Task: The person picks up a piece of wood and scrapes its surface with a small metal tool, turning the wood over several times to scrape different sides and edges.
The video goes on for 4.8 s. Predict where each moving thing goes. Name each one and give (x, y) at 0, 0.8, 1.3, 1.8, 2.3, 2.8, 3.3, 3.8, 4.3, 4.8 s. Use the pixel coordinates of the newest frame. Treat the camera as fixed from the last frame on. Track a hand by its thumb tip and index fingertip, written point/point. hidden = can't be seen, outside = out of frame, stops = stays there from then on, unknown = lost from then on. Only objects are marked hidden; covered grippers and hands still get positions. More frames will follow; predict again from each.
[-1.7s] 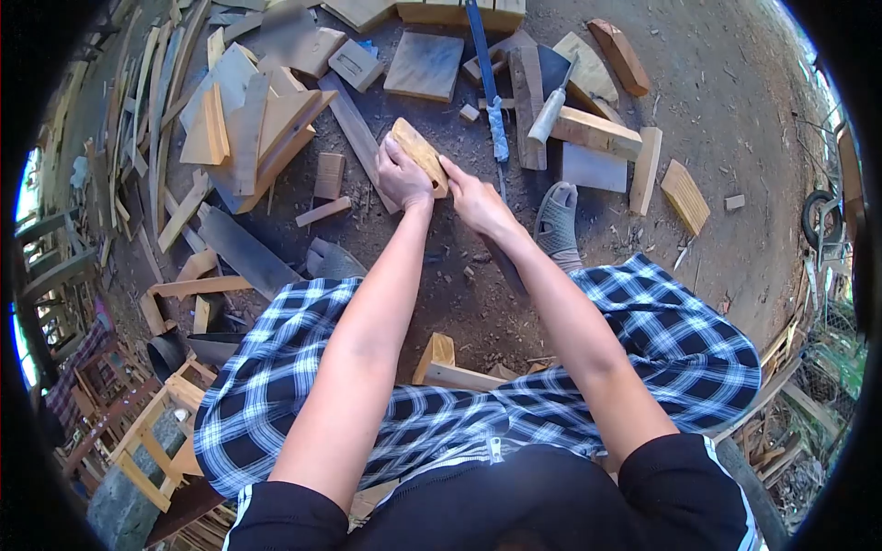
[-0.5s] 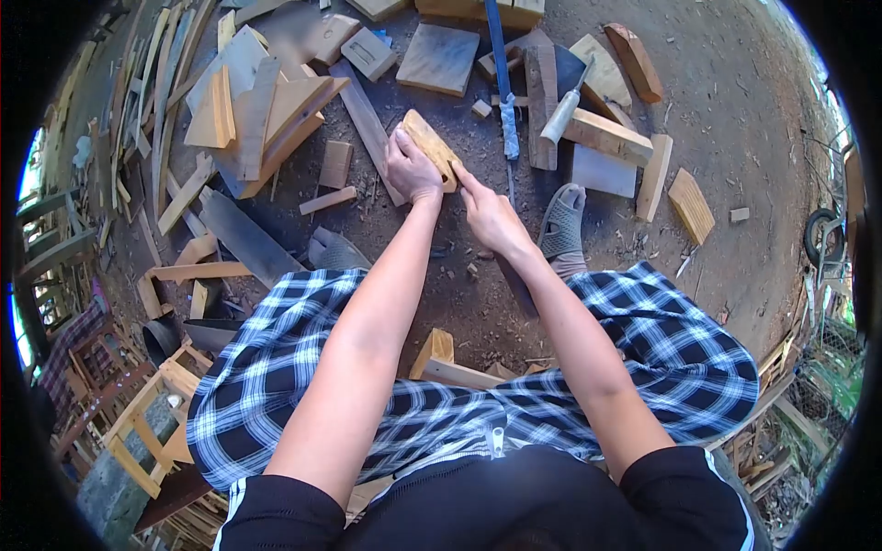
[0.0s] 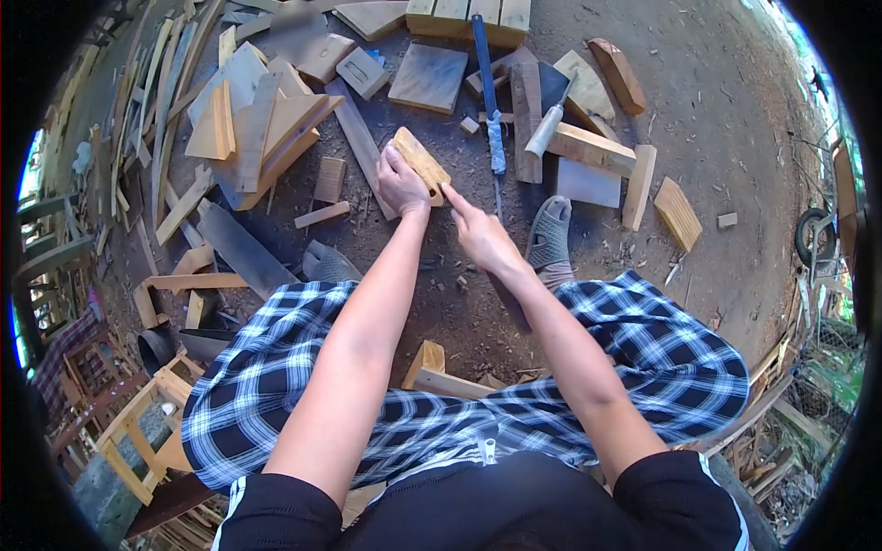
metal scraper with dark wooden handle: (488, 256) (480, 241) (481, 239) (478, 234) (485, 250) (483, 252) (483, 266) (481, 251) stops
right hand: (457, 212)/(447, 187) (452, 204)/(436, 177) (449, 193)/(435, 166) (446, 189)/(437, 166) (452, 201)/(442, 178) (453, 200)/(446, 176) (456, 213)/(448, 189) (452, 200)/(442, 176) (456, 201)/(448, 177) (460, 208)/(453, 186)

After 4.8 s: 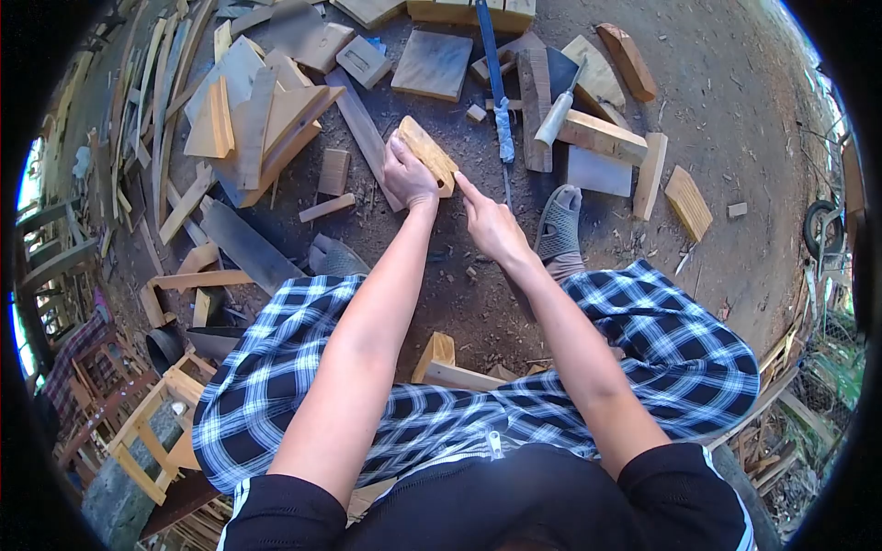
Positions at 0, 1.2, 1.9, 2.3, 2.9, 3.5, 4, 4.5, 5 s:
metal scraper with dark wooden handle: (495, 248) (476, 266) (471, 273) (463, 275) (456, 259) (460, 256) (478, 265) (489, 238) (488, 234)
right hand: (469, 199)/(461, 176) (461, 212)/(463, 181) (455, 218)/(457, 188) (454, 217)/(461, 189) (456, 205)/(463, 185) (457, 204)/(463, 182) (466, 208)/(463, 181) (459, 185)/(452, 161) (458, 186)/(447, 166)

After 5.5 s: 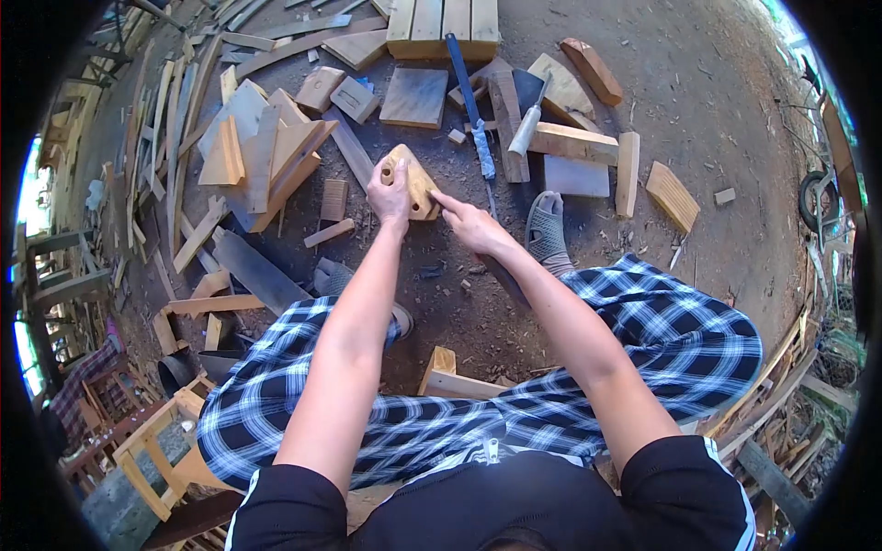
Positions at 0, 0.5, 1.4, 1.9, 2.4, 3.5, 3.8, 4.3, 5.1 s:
light wooden block with holes: (409, 182) (396, 191) (387, 190) (390, 189) (391, 188) (396, 199) stops
metal scraper with dark wooden handle: (482, 253) (466, 263) (459, 241) (461, 234) (451, 208) (459, 220) (465, 258) (467, 251) (464, 245)
left hand: (402, 162)/(389, 157) (379, 188)/(355, 183) (373, 179)/(359, 169) (376, 176)/(366, 170) (376, 176)/(365, 172) (367, 196)/(351, 206) (373, 191)/(354, 194) (370, 191)/(356, 192) (369, 191)/(363, 194)
right hand: (447, 212)/(434, 189) (432, 229)/(420, 201) (421, 206)/(407, 185) (426, 206)/(408, 183) (416, 180)/(403, 163) (423, 191)/(408, 173) (432, 229)/(411, 206) (435, 219)/(420, 193) (436, 211)/(425, 184)

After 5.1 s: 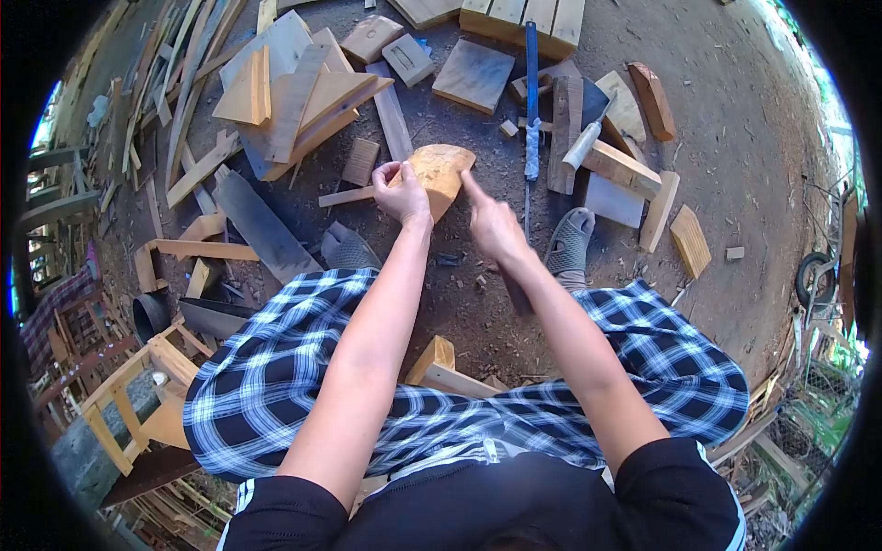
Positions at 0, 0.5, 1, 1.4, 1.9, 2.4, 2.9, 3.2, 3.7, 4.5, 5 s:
metal scraper with dark wooden handle: (496, 245) (487, 274) (492, 243) (496, 225) (495, 222) (500, 235) (500, 216) (492, 235) (499, 204) (500, 208) (498, 228)
right hand: (476, 203)/(469, 171) (466, 227)/(462, 192) (477, 205)/(463, 170) (482, 185)/(472, 156) (482, 186)/(466, 155) (483, 203)/(462, 170) (482, 189)/(462, 155) (471, 208)/(446, 177) (477, 172)/(462, 146) (468, 169)/(454, 146) (473, 201)/(448, 166)

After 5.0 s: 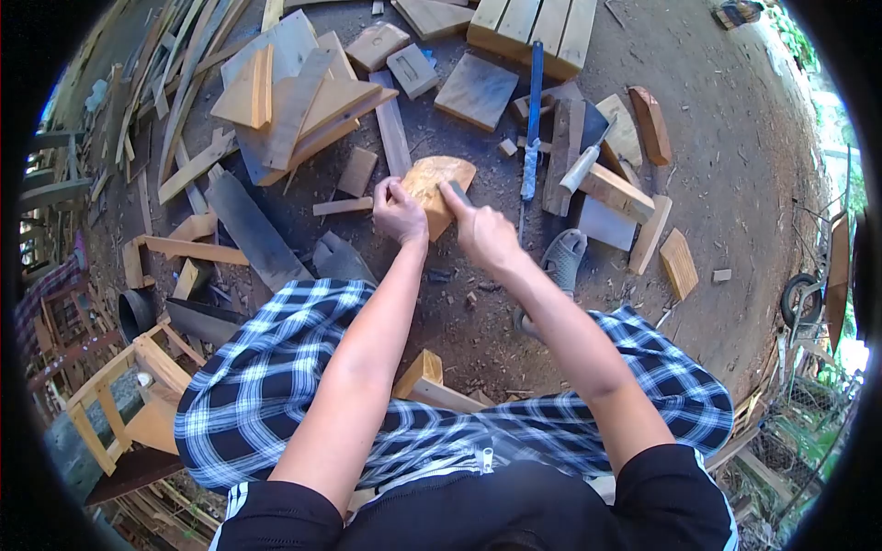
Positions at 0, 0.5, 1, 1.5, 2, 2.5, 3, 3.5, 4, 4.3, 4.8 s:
metal scraper with dark wooden handle: (493, 248) (498, 228) (494, 231) (488, 232) (498, 238) (494, 280) (480, 288) (488, 253) (486, 278) (490, 260) (486, 290)
right hand: (470, 219)/(447, 183) (474, 198)/(456, 169) (466, 201)/(449, 169) (457, 201)/(437, 171) (475, 207)/(455, 177) (474, 244)/(459, 205) (464, 243)/(456, 204) (480, 211)/(471, 179) (471, 232)/(465, 199) (476, 215)/(469, 183) (470, 242)/(461, 206)

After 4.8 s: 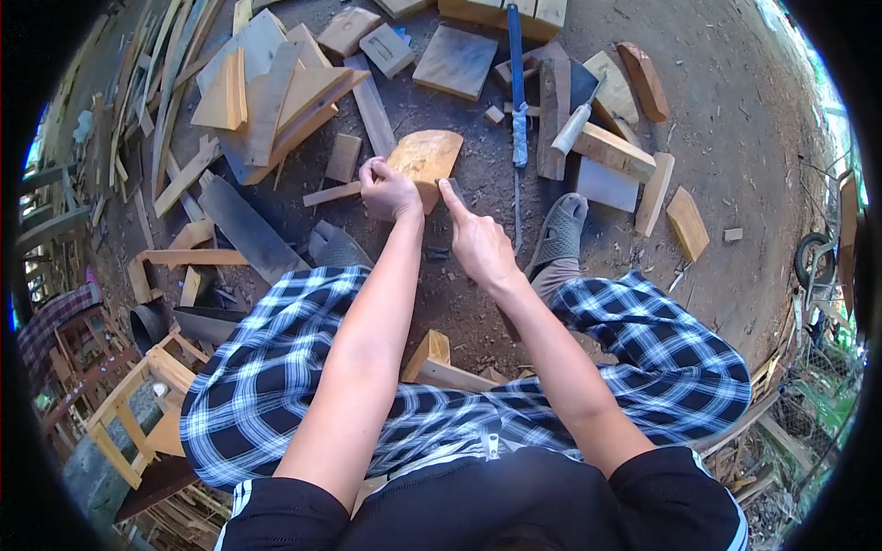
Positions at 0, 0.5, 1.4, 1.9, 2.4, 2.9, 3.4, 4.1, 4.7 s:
light wooden block with holes: (423, 165) (422, 165) (423, 168) (427, 153) (441, 161) (437, 162) stops
metal scraper with dark wooden handle: (482, 263) (486, 227) (477, 252) (467, 224) (495, 254) (478, 253) (476, 221) (486, 264) (487, 227)
left hand: (375, 161)/(381, 159) (376, 162)/(383, 160) (380, 165)/(382, 166) (427, 188)/(407, 135) (442, 204)/(431, 141) (429, 204)/(424, 140) (425, 206)/(426, 141) stops
right hand: (461, 216)/(448, 179) (473, 187)/(459, 153) (459, 197)/(455, 163) (441, 163)/(439, 132) (477, 201)/(469, 171) (460, 192)/(453, 164) (461, 166)/(455, 143) (465, 203)/(459, 173) (472, 180)/(459, 148)

